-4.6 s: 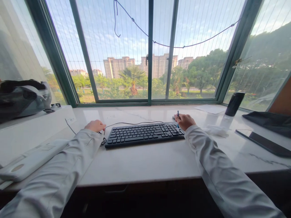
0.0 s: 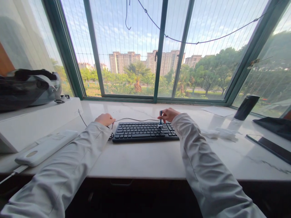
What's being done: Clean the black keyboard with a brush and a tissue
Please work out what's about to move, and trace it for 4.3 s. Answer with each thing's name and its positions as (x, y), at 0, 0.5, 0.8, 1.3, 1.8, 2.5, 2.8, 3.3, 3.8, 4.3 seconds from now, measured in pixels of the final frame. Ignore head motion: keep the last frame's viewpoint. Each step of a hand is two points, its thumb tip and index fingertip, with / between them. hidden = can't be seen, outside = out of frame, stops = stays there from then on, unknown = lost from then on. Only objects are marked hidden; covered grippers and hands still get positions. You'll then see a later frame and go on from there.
small blue cleaning brush: (161, 118) (165, 117) (167, 116) (154, 113) (133, 121) (123, 123) (128, 122) (132, 122) (147, 122) (154, 121)
right hand: (158, 118)/(161, 120) (162, 117)/(165, 120) (164, 116)/(166, 118) (151, 112)/(151, 114) (131, 121)/(129, 122) (122, 123)/(120, 125) (126, 122)/(125, 124) (131, 122)/(130, 124) (146, 120)/(145, 122) (153, 120)/(152, 122)

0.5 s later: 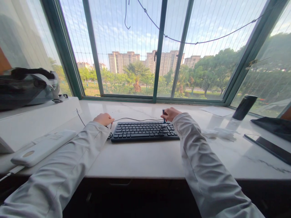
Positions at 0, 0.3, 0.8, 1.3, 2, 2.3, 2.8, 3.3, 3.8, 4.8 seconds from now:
small blue cleaning brush: (164, 117) (165, 116) (153, 113) (132, 121) (122, 122) (126, 122) (131, 121) (146, 121) (153, 120) (168, 119)
right hand: (161, 116)/(164, 120) (162, 116)/(165, 118) (150, 112)/(150, 113) (129, 121)/(128, 121) (121, 123)/(119, 124) (125, 121)/(123, 124) (130, 122)/(129, 124) (145, 120)/(144, 122) (152, 119)/(151, 122) (168, 118)/(166, 121)

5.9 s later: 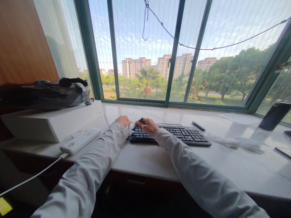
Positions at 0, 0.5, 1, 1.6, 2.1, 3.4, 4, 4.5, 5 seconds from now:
small blue cleaning brush: (138, 123) (146, 127) (161, 127) (171, 127) (180, 126) (140, 125) (148, 129) (163, 128) (176, 129)
right hand: (137, 123)/(135, 126) (146, 125)/(144, 128) (160, 125)/(159, 128) (170, 125)/(169, 128) (178, 124)/(179, 127) (138, 125)/(136, 128) (148, 128)/(146, 130) (162, 126)/(162, 130) (172, 127)/(175, 130)

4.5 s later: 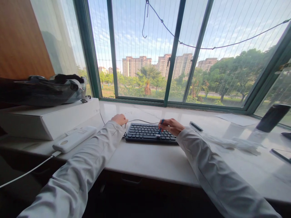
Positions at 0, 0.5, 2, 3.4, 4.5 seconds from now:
small blue cleaning brush: (161, 128) (173, 129) (170, 132) (169, 131) (166, 132)
right hand: (159, 126)/(159, 130) (169, 127)/(172, 130) (166, 129)/(169, 132) (165, 128)/(167, 131) (163, 128)/(165, 131)

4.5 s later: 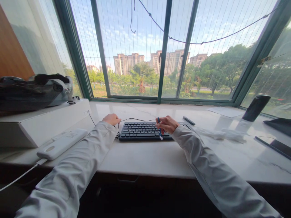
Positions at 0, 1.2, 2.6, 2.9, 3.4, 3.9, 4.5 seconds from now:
small blue cleaning brush: (160, 128) (157, 128) (142, 132) (142, 133) (142, 121) (137, 124) (135, 127)
right hand: (156, 125)/(159, 128) (154, 127)/(159, 131) (139, 132)/(140, 134) (139, 134)/(141, 136) (139, 122)/(138, 124) (135, 125)/(134, 125) (133, 128)/(132, 130)

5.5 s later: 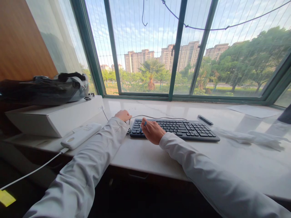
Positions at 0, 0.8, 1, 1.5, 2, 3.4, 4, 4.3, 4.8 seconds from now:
small blue cleaning brush: (145, 124) (143, 127) (140, 128) (143, 125) (141, 122) (146, 110) (159, 115) (158, 117) (158, 118)
right hand: (143, 126)/(141, 127) (139, 127)/(139, 128) (137, 129)/(137, 131) (139, 126)/(139, 128) (136, 123)/(136, 125) (143, 110)/(145, 114) (157, 113)/(157, 116) (156, 115)/(156, 117) (156, 117)/(155, 119)

